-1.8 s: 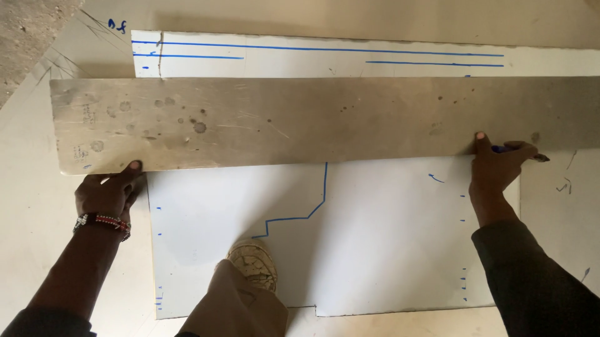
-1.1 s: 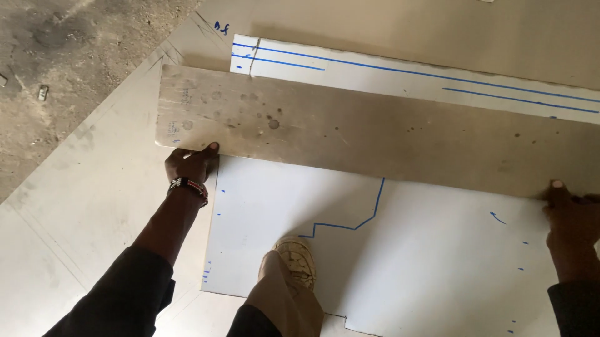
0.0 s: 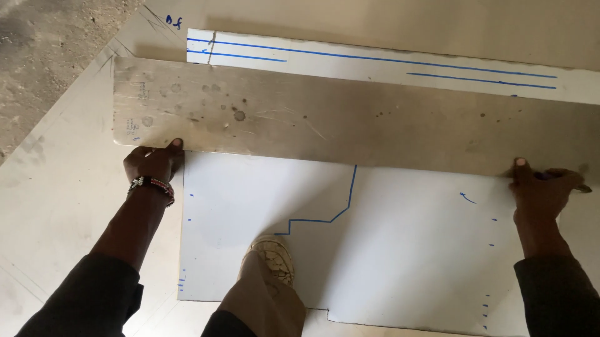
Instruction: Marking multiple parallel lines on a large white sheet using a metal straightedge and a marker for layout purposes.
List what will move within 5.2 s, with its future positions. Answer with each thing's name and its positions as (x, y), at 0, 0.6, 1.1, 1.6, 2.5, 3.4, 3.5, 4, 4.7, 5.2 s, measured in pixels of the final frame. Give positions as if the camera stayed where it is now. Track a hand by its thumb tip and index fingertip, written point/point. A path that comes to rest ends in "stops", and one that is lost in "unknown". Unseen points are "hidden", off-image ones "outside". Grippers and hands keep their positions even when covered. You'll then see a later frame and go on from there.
blue marker: (561, 181) (561, 179) (563, 139) (565, 99) (250, 42) (308, 49) (326, 44) outside outside outside
left hand: (183, 146)/(158, 153) (182, 147)/(158, 152) (180, 148)/(156, 157) (176, 156)/(153, 155) (195, 142)/(176, 154) (193, 141)/(178, 155) (185, 148)/(163, 153) (174, 145)/(160, 161) (176, 145)/(159, 164) (170, 144)/(145, 156)
right hand: (520, 159)/(552, 172) (531, 169)/(560, 177) unknown

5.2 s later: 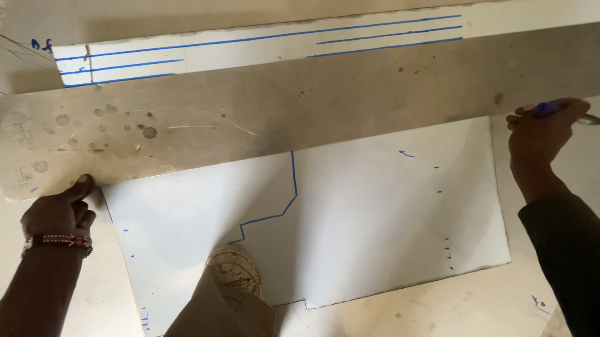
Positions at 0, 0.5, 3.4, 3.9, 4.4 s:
long metal straightedge: (305, 104) (307, 106) (328, 152) (324, 151) (316, 152)
blue marker: (565, 113) (546, 103) hidden hidden (529, 163)
left hand: (93, 179)/(66, 199) (52, 187)/(34, 204) (139, 226)/(132, 238) (135, 212)/(125, 233) (119, 215)/(115, 244)
right hand: (537, 115)/(553, 105) (504, 93)/(542, 98) unknown

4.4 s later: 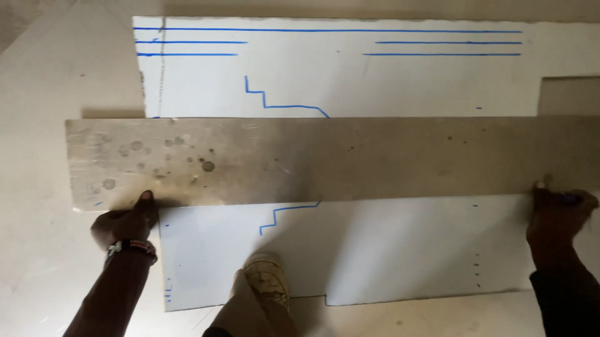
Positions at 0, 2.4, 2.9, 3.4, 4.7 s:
long metal straightedge: (353, 158) (358, 159) (357, 158) (356, 160) (371, 156)
blue marker: (572, 198) hidden hidden hidden (221, 107)
left hand: (154, 194)/(147, 220) (165, 198)/(148, 217) (164, 199)/(146, 219) (164, 192)/(147, 215) (174, 196)/(155, 216)

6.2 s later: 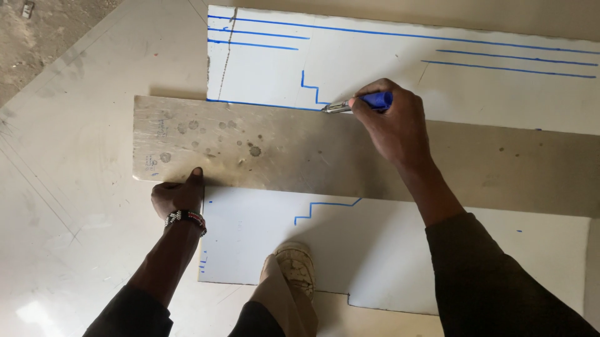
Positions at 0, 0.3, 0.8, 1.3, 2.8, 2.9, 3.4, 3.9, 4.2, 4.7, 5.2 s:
long metal straightedge: (392, 159) (388, 159) (385, 162) (377, 164) (383, 157) (384, 162) (376, 179) (377, 157) (365, 183) stops
blue marker: (357, 104) (418, 108) (555, 122) outside (574, 167) (578, 217) (533, 245) (500, 239) (495, 251) (501, 259) (506, 257)
left hand: (201, 172)/(184, 188) (201, 173)/(184, 189) (194, 175)/(184, 200) (190, 177)/(179, 202) (184, 172)/(174, 184) (180, 178)/(166, 185) (176, 199)/(158, 207) (164, 233)/(157, 216) (185, 208)/(190, 212) (189, 195)/(189, 215) (191, 197)/(187, 224)
right hand: (355, 98)/(359, 96) (416, 107)/(419, 105) (553, 116)/(559, 123) outside (597, 151)/(593, 151) (582, 190)/(580, 188) (528, 209)/(542, 224) (497, 215)/(512, 216) (504, 217)/(508, 226) (500, 222)/(501, 233) (506, 218)/(497, 228)

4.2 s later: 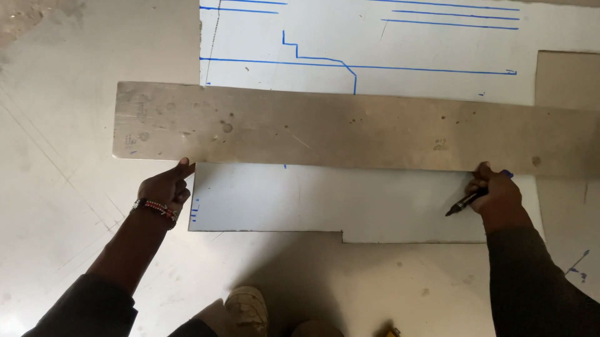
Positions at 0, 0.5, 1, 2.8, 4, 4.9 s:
blue marker: (478, 194) (483, 192) (488, 193) (565, 145) (350, 63) (258, 72)
left hand: (188, 161)/(192, 169) (190, 155)/(190, 174) (192, 158)/(188, 181) (192, 159)/(188, 177) (196, 159)/(188, 181) (207, 162)/(204, 175)
right hand: (480, 161)/(484, 168) (477, 160)/(479, 170) (481, 158)/(475, 170) (579, 146)/(577, 152) (337, 52)/(347, 57) (250, 69)/(255, 67)

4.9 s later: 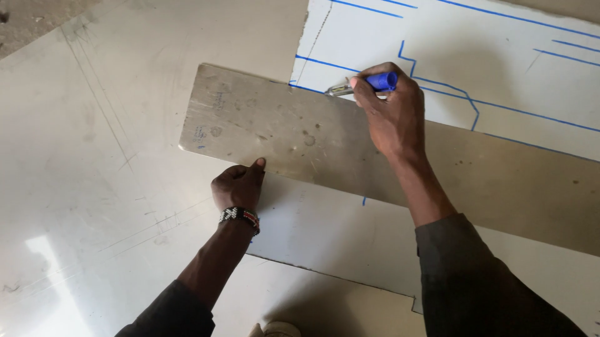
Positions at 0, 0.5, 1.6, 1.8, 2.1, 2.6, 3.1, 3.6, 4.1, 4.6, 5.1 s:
long metal straightedge: (454, 176) (450, 173) (444, 198) (443, 216) (441, 222) (441, 223) (437, 218) (442, 222) stops
blue marker: (361, 86) (535, 120) (578, 296) (568, 319) (572, 334) (568, 330) (565, 325) (567, 330) stops
left hand: (263, 165)/(256, 177) (260, 159)/(245, 186) (218, 220)/(230, 191) (236, 204)/(228, 207) (232, 223)/(238, 201) (250, 207)/(246, 205) (250, 197)/(239, 212) (249, 203)/(231, 221) (253, 202)/(228, 229) (252, 202)/(228, 227) (251, 201)/(244, 212)
right hand: (353, 82)/(358, 79) (533, 106)/(533, 117) (570, 257)/(595, 285) (563, 279)/(582, 305) (564, 293)/(570, 304) (557, 290)/(573, 309) (557, 289)/(564, 303) (556, 290)/(556, 298) (560, 287)/(578, 316) (568, 288)/(584, 320) (560, 290)/(573, 312)

